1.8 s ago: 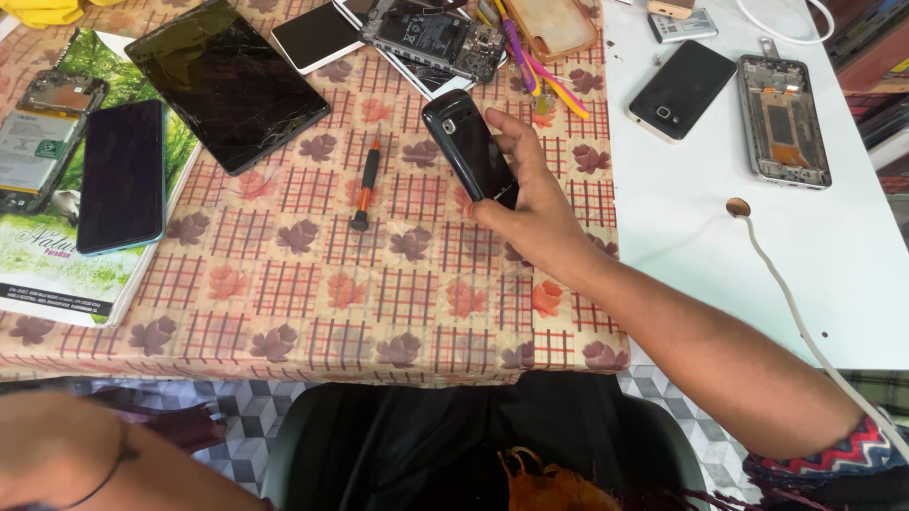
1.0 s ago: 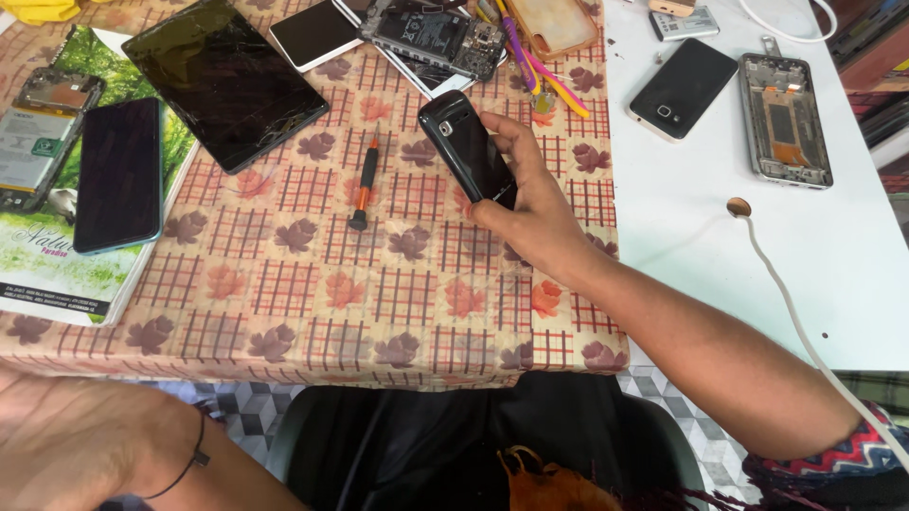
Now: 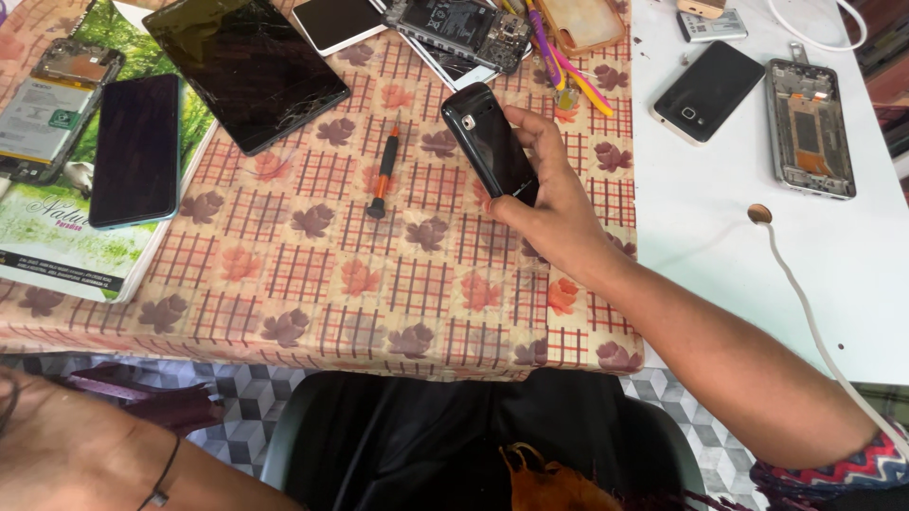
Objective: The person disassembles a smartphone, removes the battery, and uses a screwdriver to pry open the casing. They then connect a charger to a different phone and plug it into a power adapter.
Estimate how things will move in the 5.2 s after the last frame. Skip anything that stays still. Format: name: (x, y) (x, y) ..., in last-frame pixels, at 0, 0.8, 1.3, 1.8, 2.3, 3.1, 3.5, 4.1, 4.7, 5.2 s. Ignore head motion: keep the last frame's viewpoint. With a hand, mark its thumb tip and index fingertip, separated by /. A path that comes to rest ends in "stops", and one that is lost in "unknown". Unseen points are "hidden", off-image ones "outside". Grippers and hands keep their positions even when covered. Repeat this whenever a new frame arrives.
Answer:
small glossy black phone: (490, 145) (509, 150) (500, 166) (512, 177) stops
black wall charger with cable: hidden (470, 52) (458, 72) (489, 94) (545, 126) (572, 103) (569, 101) (567, 96) (543, 104) (538, 108)
left hand: outside outside/(484, 15) (357, 11)/(481, 39) (387, 41)/(501, 62) (517, 143)/(542, 76) (445, 55)/(482, 74) (444, 61)/(468, 68) (438, 63)/(406, 11) (529, 147)/(493, 32) (469, 98)/(447, 32)
right hand: (490, 202)/(502, 113) (497, 199)/(515, 123) (498, 209)/(504, 135) (525, 147)/(548, 105) (538, 129)/(549, 95) (594, 101)/(596, 36) (594, 101)/(596, 42) (587, 99)/(592, 62) (558, 124)/(575, 72) (557, 125)/(572, 73)

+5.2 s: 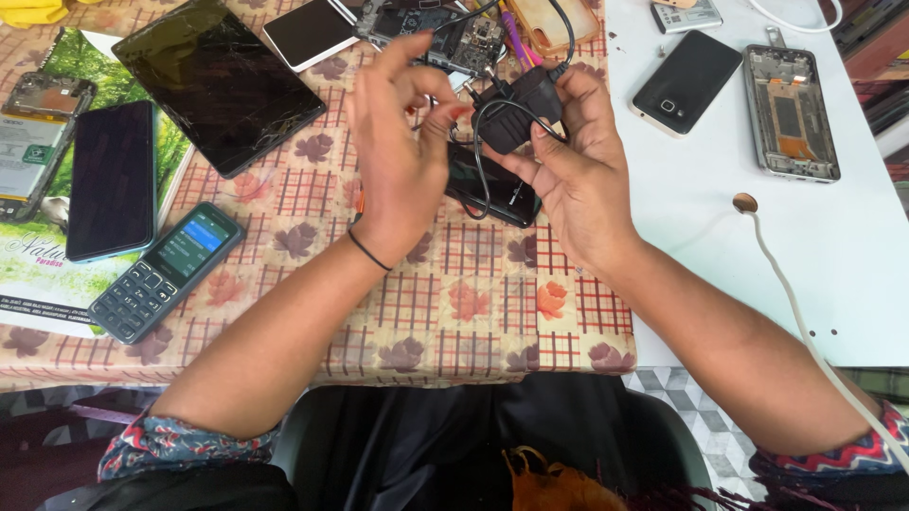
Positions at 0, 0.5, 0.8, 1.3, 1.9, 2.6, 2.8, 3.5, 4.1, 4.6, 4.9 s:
black wall charger with cable: (517, 111) (533, 98) (545, 92) (525, 107) (530, 104) (441, 67) (429, 95) (458, 190) (427, 181) (441, 182) (439, 191)
left hand: (447, 105)/(419, 41) (428, 96)/(448, 81) (450, 112)/(467, 112) (481, 134)/(494, 144) (450, 103)/(450, 58) (419, 57)/(420, 57) (391, 64)/(425, 67) (490, 119)/(499, 126) (447, 112)/(491, 80) (468, 116)/(499, 103) (472, 120)/(491, 116)
right hand: (537, 126)/(549, 73) (551, 116)/(567, 61) (563, 106)/(578, 53) (534, 129)/(551, 76) (538, 137)/(564, 72) (559, 145)/(564, 72) (558, 126)/(567, 73) (522, 202)/(508, 199) (523, 254)/(528, 221) (570, 137)/(591, 111) (488, 236)/(482, 235)

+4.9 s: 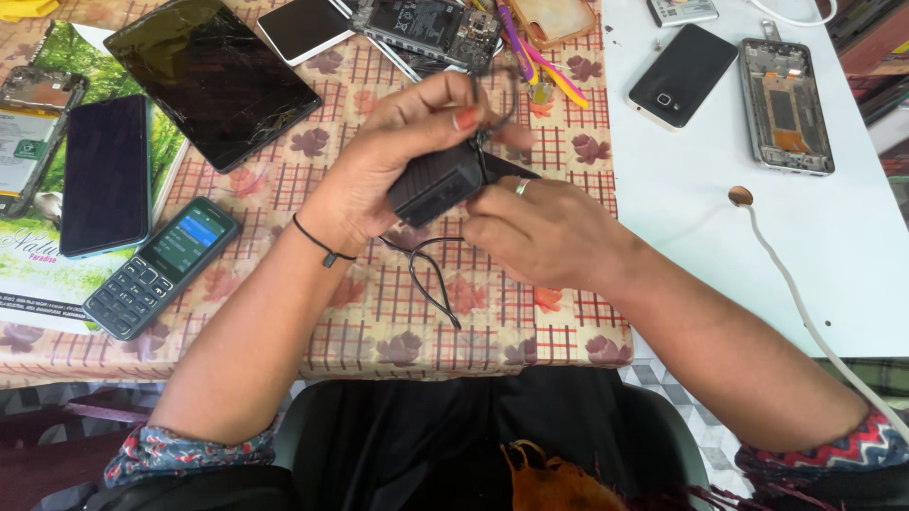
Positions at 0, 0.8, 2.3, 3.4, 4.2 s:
black wall charger with cable: (436, 185) (474, 246) (476, 250) (481, 188) (485, 188)
left hand: (469, 113)/(488, 109) (527, 221)/(517, 206) (530, 224)/(542, 210) (504, 133)/(503, 125) (495, 120)/(507, 123)
right hand: (485, 230)/(479, 229) (511, 148)/(513, 131) (558, 94)/(531, 81) (525, 129)/(508, 103) (522, 128)/(514, 106)

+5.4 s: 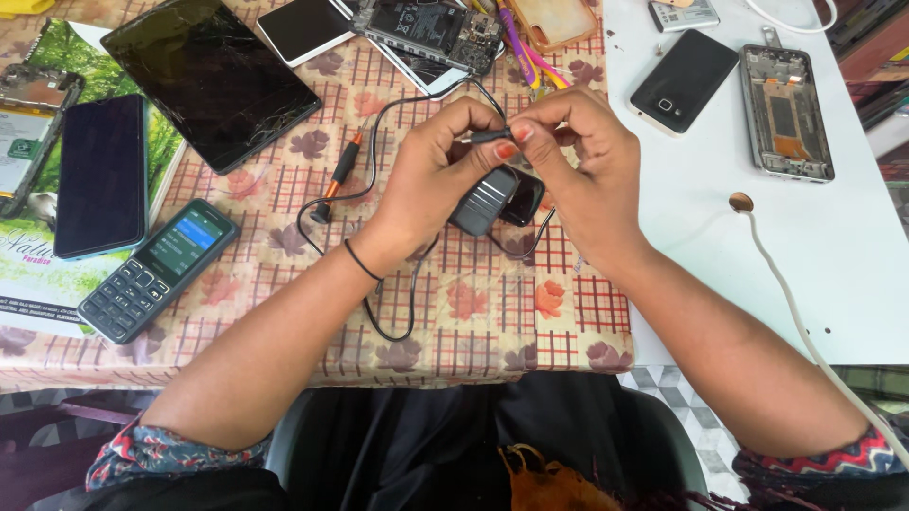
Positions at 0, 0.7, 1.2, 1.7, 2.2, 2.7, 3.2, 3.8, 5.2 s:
black wall charger with cable: (483, 200) (479, 193) (482, 198) (479, 203) (479, 210) (476, 210) (471, 222) (460, 215) (468, 211)
left hand: (512, 147)/(504, 142) (503, 146)/(499, 123) (499, 135)/(494, 122) (490, 124)/(496, 125) (495, 133)/(500, 129) (493, 129)/(500, 130) (506, 147)/(502, 150) (496, 141)/(495, 139) (491, 149)/(483, 143)
right hand: (523, 129)/(524, 133) (528, 128)/(521, 126) (522, 132)/(522, 122) (520, 134)/(519, 124) (520, 137)/(523, 131) (516, 133)/(516, 129) (532, 143)/(527, 128) (523, 131)/(528, 119) (516, 148)/(512, 134)

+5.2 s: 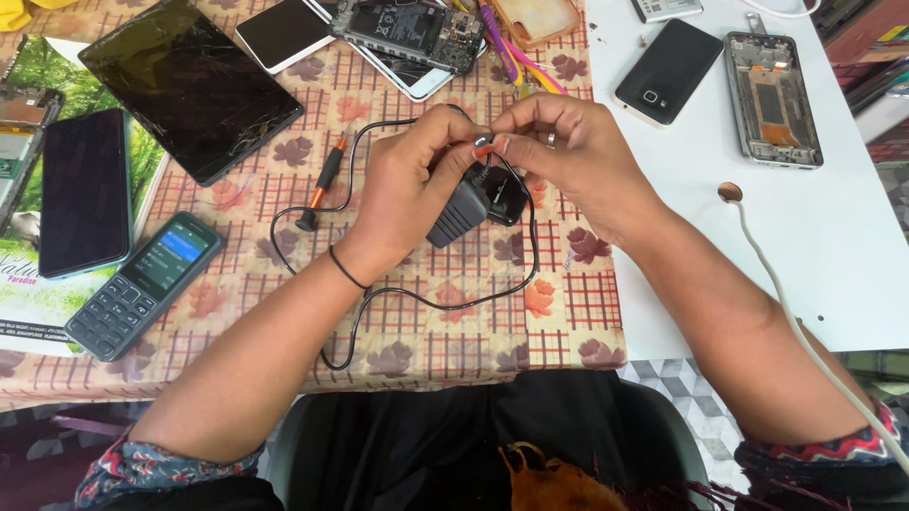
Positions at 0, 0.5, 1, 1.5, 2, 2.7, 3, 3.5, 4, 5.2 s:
left hand: (478, 148)/(469, 142) (487, 148)/(479, 144) (478, 135)/(475, 139) (491, 153)/(480, 128) (480, 139)/(484, 121) (475, 134)/(481, 127) (469, 141)/(479, 125) (473, 135)/(478, 130) (478, 146)/(485, 149) (475, 137)/(481, 119)
right hand: (503, 147)/(498, 132) (507, 155)/(510, 147) (501, 139)/(491, 135) (503, 139)/(512, 118) (505, 145)/(533, 126) (507, 138)/(526, 127) (491, 154)/(504, 142) (500, 146)/(500, 138) (497, 151)/(498, 153) (514, 136)/(518, 123)

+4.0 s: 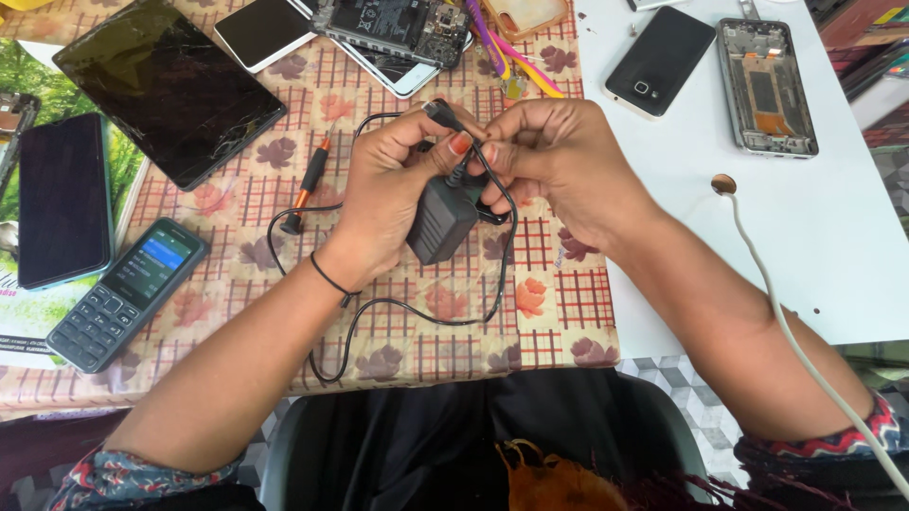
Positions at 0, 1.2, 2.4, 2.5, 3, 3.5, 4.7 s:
black wall charger with cable: (442, 220) (443, 211) (429, 211) (427, 209) (439, 222) (445, 218) (421, 200)
left hand: (466, 142)/(473, 145) (463, 133)/(469, 114) (459, 133)/(466, 121) (463, 138)/(467, 130) (475, 148)/(468, 144) (481, 150)/(474, 139) (435, 100)/(442, 122)
right hand: (486, 146)/(488, 149) (502, 131)/(506, 118) (490, 137)/(488, 125) (497, 132)/(496, 123) (512, 137)/(514, 129) (505, 130)/(509, 127) (572, 99)/(567, 102)

